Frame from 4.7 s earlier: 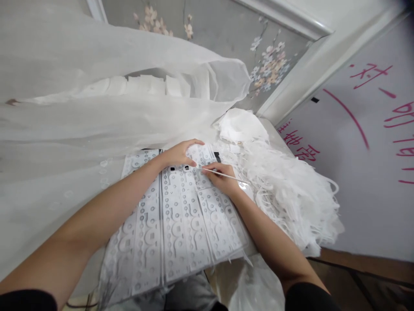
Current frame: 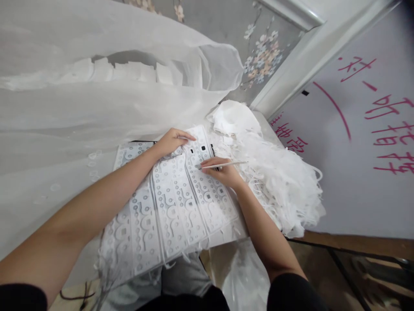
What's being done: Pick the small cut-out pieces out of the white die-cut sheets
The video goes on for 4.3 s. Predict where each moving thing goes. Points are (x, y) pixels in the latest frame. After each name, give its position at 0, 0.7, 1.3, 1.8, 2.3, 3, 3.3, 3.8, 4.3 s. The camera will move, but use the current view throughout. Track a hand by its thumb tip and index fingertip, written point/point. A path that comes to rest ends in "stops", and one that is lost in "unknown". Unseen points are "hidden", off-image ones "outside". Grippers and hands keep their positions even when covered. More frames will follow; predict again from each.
white-handled picking tool: (223, 164) (220, 165) (216, 179) (210, 176) (242, 155) (235, 159) (232, 160) (231, 159) (225, 167)
left hand: (188, 142)/(196, 140) (195, 146)/(198, 138) stops
right hand: (203, 170)/(202, 168) (200, 173)/(199, 170) (200, 173)/(196, 175) (202, 173)/(197, 174) (217, 160)/(216, 160) (214, 163)/(213, 164) (211, 166)/(210, 166) (211, 167)/(210, 165) (212, 167)/(209, 169)

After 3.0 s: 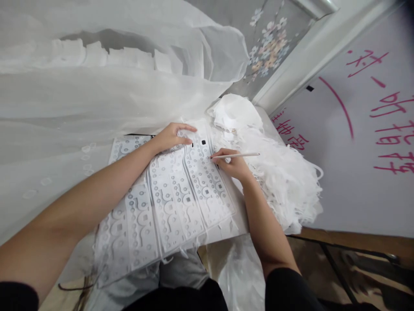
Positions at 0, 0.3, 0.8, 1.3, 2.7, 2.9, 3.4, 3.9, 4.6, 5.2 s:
white-handled picking tool: (235, 155) (232, 156) (231, 155) (225, 164) (242, 147) (247, 138) (254, 129) (165, 147) (154, 149) (156, 157)
stack of white die-cut sheets: (167, 194) (167, 194) (167, 194) (167, 194) (179, 195) (178, 187) (182, 172) (177, 173) stops
left hand: (194, 142)/(197, 131) (195, 143)/(197, 131) (195, 142)/(197, 131) (195, 143)/(198, 131) (162, 145)/(173, 132) (151, 117)/(167, 114) (153, 169)/(167, 160) (132, 154)/(139, 149) (135, 158)/(143, 144) (135, 158)/(143, 144)
right hand: (213, 159)/(212, 159) (210, 162)/(209, 161) (210, 163)/(209, 161) (211, 163)/(208, 165) (224, 151)/(220, 150) (225, 142)/(221, 140) (233, 131)/(231, 128) (149, 151)/(150, 152) (143, 157)/(143, 156) (141, 161)/(140, 161)

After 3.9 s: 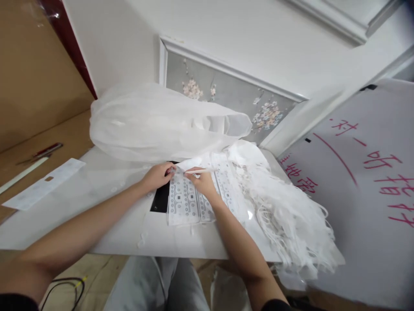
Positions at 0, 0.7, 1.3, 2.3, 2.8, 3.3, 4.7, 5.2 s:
white-handled picking tool: (197, 171) (188, 172) (188, 178) (205, 175) (204, 174) (202, 179) (214, 182) (206, 175)
left hand: (173, 173)/(177, 170) (174, 177)/(180, 168) (174, 176)/(180, 167) (174, 178)/(177, 177) (173, 179)/(176, 181) (174, 178)/(176, 181) (176, 187)/(175, 183) (181, 189)/(185, 177)
right hand: (187, 172)/(187, 173) (180, 176)/(179, 176) (178, 179)/(177, 179) (190, 175)/(191, 177) (190, 177)/(190, 177) (189, 178)/(188, 179) (197, 178)/(196, 177) (191, 176)/(190, 176)

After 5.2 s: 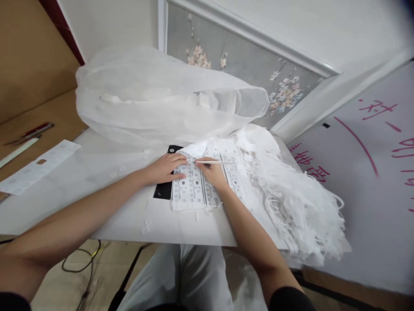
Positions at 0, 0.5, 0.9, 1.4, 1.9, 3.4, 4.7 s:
white-handled picking tool: (212, 162) (213, 162) (212, 162) (204, 170) (216, 157) (220, 164) (203, 171)
left hand: (185, 176)/(189, 164) (185, 177)/(189, 164) (185, 176)/(189, 164) (185, 177)/(189, 163) (185, 176)/(189, 163) (192, 165)/(194, 162) (193, 162)/(194, 165)
right hand: (196, 163)/(195, 162) (197, 164)/(195, 163) (196, 164)/(195, 163) (195, 166)/(191, 166) (206, 157)/(202, 158) (213, 162)/(211, 162) (197, 164)/(195, 163)

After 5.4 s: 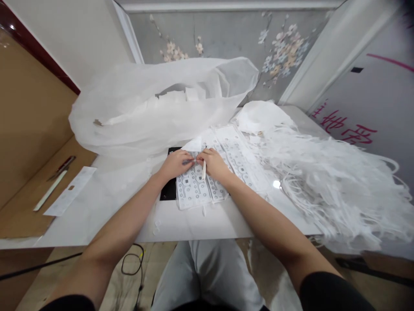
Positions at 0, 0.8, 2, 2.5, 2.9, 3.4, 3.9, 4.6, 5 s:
white-handled picking tool: (204, 168) (204, 168) (201, 169) (203, 170) (203, 169) (205, 167) (214, 157) (196, 164) (195, 169)
left hand: (194, 162)/(195, 162) (195, 161)/(195, 164) (194, 158)/(194, 159) (192, 160)/(194, 162) (193, 160)/(192, 164) (188, 156)/(187, 157) (171, 149)/(168, 155) (180, 171)/(177, 174) (179, 178)/(179, 177)
right hand: (198, 160)/(197, 162) (199, 159)/(197, 161) (196, 162)/(196, 162) (196, 160)/(196, 161) (195, 160)/(197, 162) (196, 159)/(194, 160) (203, 149)/(199, 157) (185, 177)/(188, 180) (184, 182)/(186, 184)

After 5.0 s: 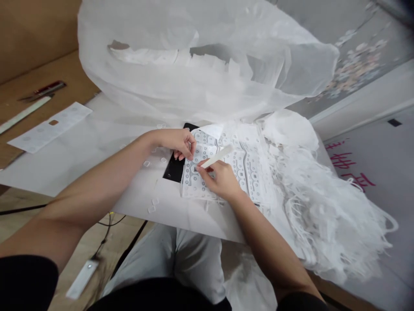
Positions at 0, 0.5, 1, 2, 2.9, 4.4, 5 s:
white-handled picking tool: (214, 158) (209, 193) (222, 171) (204, 179) (208, 171) (226, 164) (220, 181)
left hand: (194, 160)/(192, 159) (189, 170)/(186, 161) (190, 171)/(185, 160) (189, 171)/(186, 160) (192, 173)/(185, 163) (192, 171)/(192, 171) (204, 171)/(201, 166)
right hand: (198, 168)/(197, 169) (198, 175)/(197, 178) (201, 169)/(203, 174) (201, 170)/(195, 171) (200, 166)/(196, 166) (212, 170)/(211, 172) (214, 173)/(212, 177)

